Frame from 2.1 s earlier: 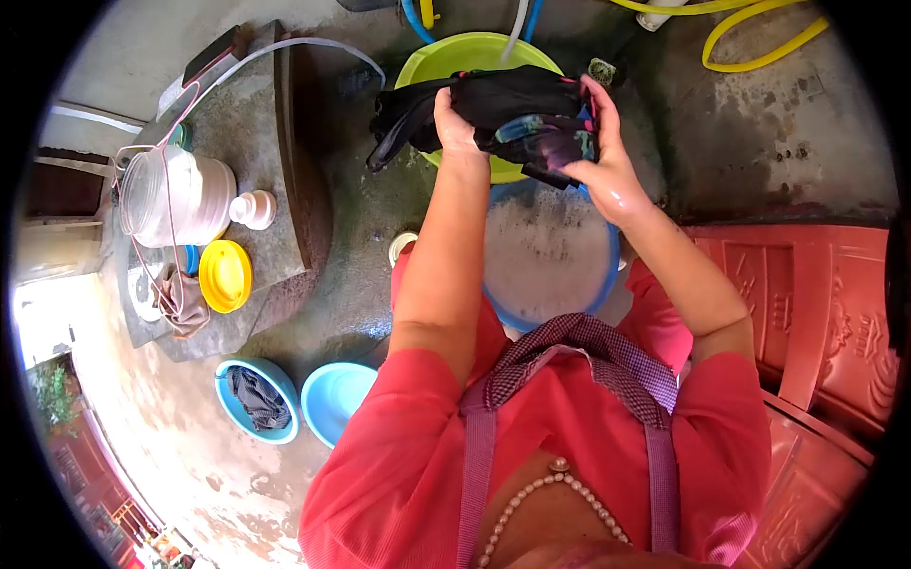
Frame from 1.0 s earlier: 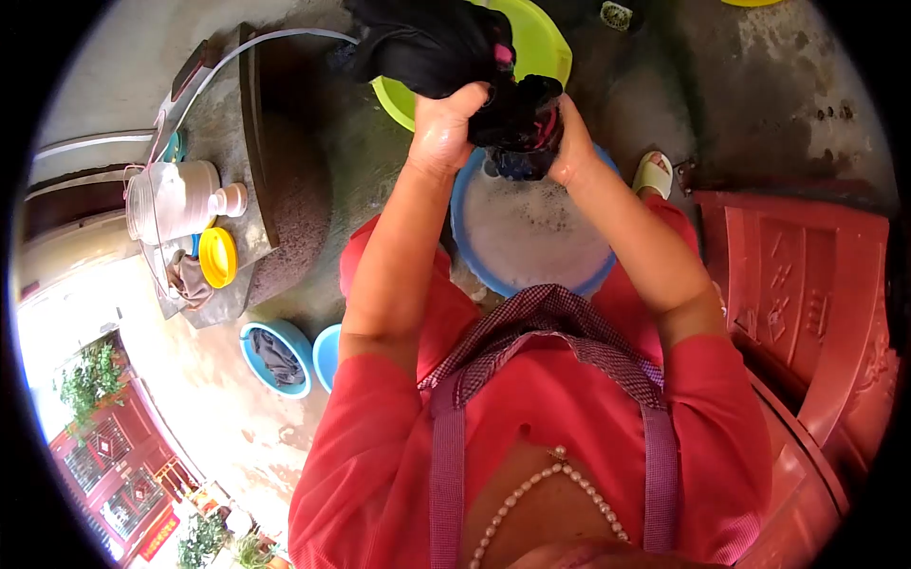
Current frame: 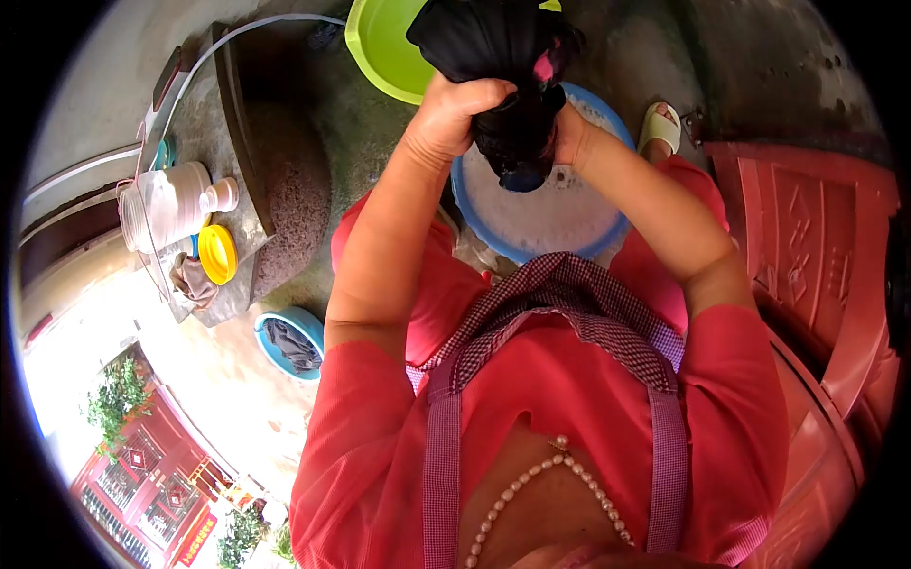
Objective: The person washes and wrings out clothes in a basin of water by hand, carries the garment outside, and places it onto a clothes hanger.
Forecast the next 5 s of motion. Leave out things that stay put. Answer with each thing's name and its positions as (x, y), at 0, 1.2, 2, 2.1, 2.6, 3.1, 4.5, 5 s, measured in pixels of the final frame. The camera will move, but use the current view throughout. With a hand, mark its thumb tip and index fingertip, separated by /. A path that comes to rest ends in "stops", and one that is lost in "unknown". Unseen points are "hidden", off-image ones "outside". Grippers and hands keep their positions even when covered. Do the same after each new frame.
black garment with colorful print: (505, 74) (494, 46) (497, 46) (500, 47) (513, 59) (520, 89) (493, 125) (378, 121)
left hand: (509, 88)/(521, 53) (433, 21)/(476, 7) (503, 32)/(506, 14) (508, 34)/(511, 16) (515, 42)/(517, 23) (444, 5)/outside (461, 55)/(416, 67) (314, 67)/(359, 52)
right hand: (518, 71)/(486, 87) (508, 99)/outside (556, 48)/(524, 45) (556, 54)/(523, 50) (557, 64)/(526, 58) (583, 26)/(516, 28) (415, 31)/outside outside

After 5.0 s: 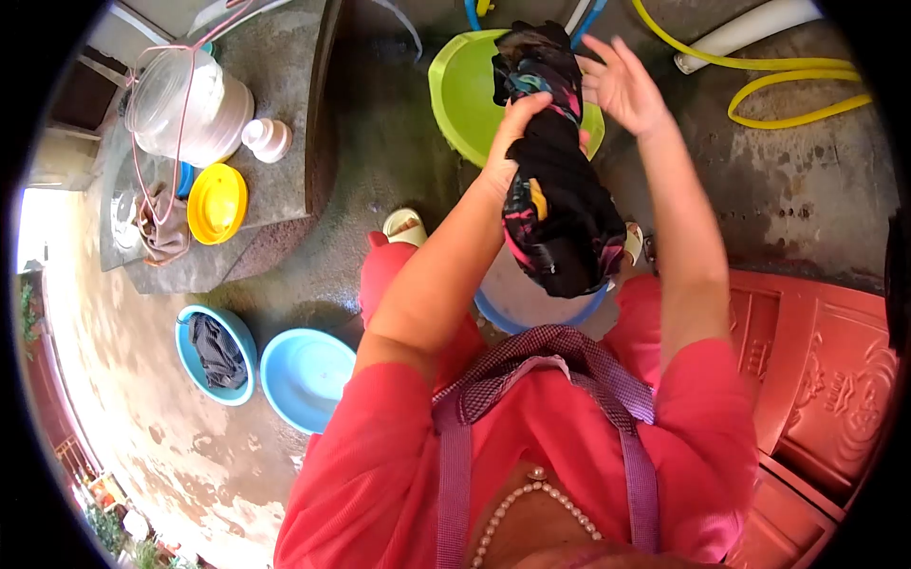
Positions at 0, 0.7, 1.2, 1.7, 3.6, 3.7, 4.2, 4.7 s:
black garment with colorful print: (555, 168) (563, 171) (568, 186) (602, 202) (520, 104) (515, 88) (471, 106) hidden
left hand: (543, 96)/(565, 109) (551, 102)/(591, 123) (575, 126)/(577, 134) (575, 127)/(565, 124) (493, 60)/(525, 70) (483, 56)/(524, 66) (432, 78)/(477, 89) unknown
right hand: (617, 44)/(577, 42) (601, 30)/(558, 31) (524, 76)/(530, 71) (510, 100)/(517, 99) unknown

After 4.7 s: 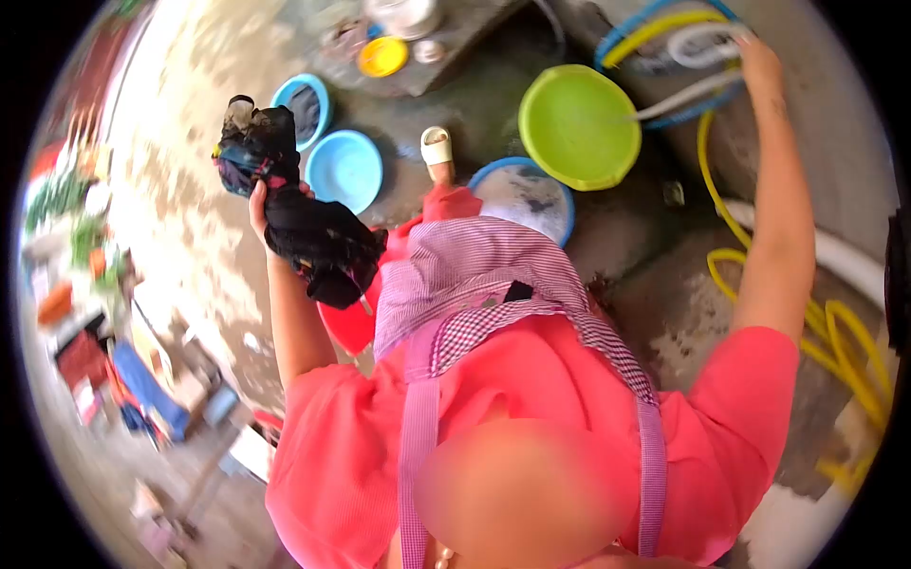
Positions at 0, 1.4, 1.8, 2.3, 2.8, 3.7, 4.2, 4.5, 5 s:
black garment with colorful print: (296, 211) (237, 321) (166, 272) (152, 279) (146, 312) (80, 238) (72, 239) (66, 238) (59, 225)
pink clothes hanger: hidden outside outside outside (104, 141) (86, 127) (72, 196) (76, 209) (52, 206)
left hand: (256, 186)/(293, 177) (209, 337)/(222, 322) (146, 286)/(155, 272) (139, 295)/(146, 283) (128, 315)/(137, 306) (81, 238)/(79, 240) (76, 234)/(71, 242) (68, 235)/(64, 243) (62, 222)/(59, 226)
right hand: (743, 40)/(747, 41) (415, 16)/(439, 22) outside outside (92, 138)/(93, 137) (86, 142)/(90, 130) (67, 203)/(68, 203) (68, 216)/(71, 214) (49, 214)/(51, 210)

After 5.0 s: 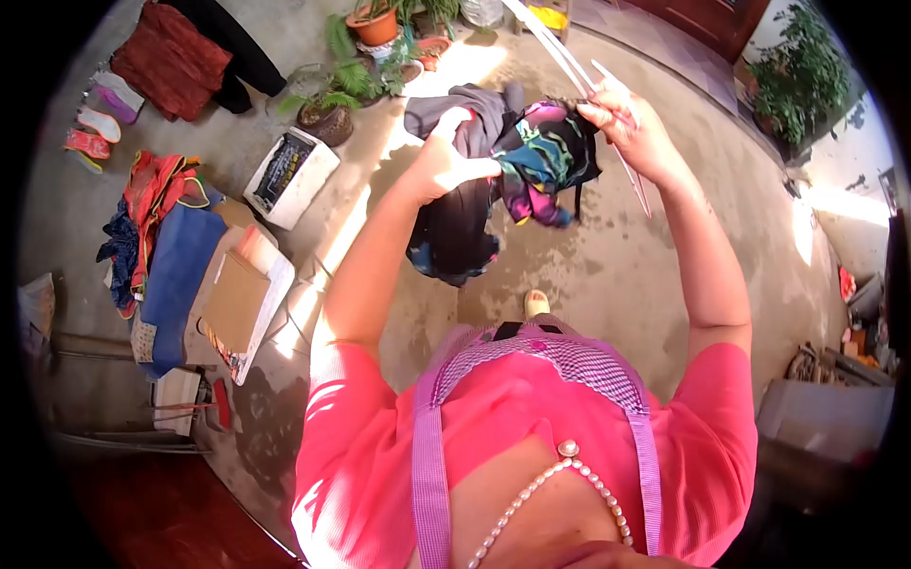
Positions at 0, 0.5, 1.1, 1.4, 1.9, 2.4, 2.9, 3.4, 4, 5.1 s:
black garment with colorful print: (491, 168) (571, 17) (575, 49) (592, 45) (601, 57) (622, 77) (612, 76) (596, 53) (626, 83) (646, 88)
pink clothes hanger: (595, 100) outside outside (648, 2) outside (662, 25) (714, 43) (628, 35) (641, 30) (664, 59)
left hand: (492, 168)/(474, 113) (471, 16)/(484, 17) outside outside outside outside outside outside (554, 22)/(559, 7) (597, 11)/(590, 12)
right hand: (581, 106)/(589, 113) outside outside outside outside outside (779, 49)/(758, 23) (653, 48)/(637, 44) (676, 31)/(662, 28) (672, 60)/(668, 64)

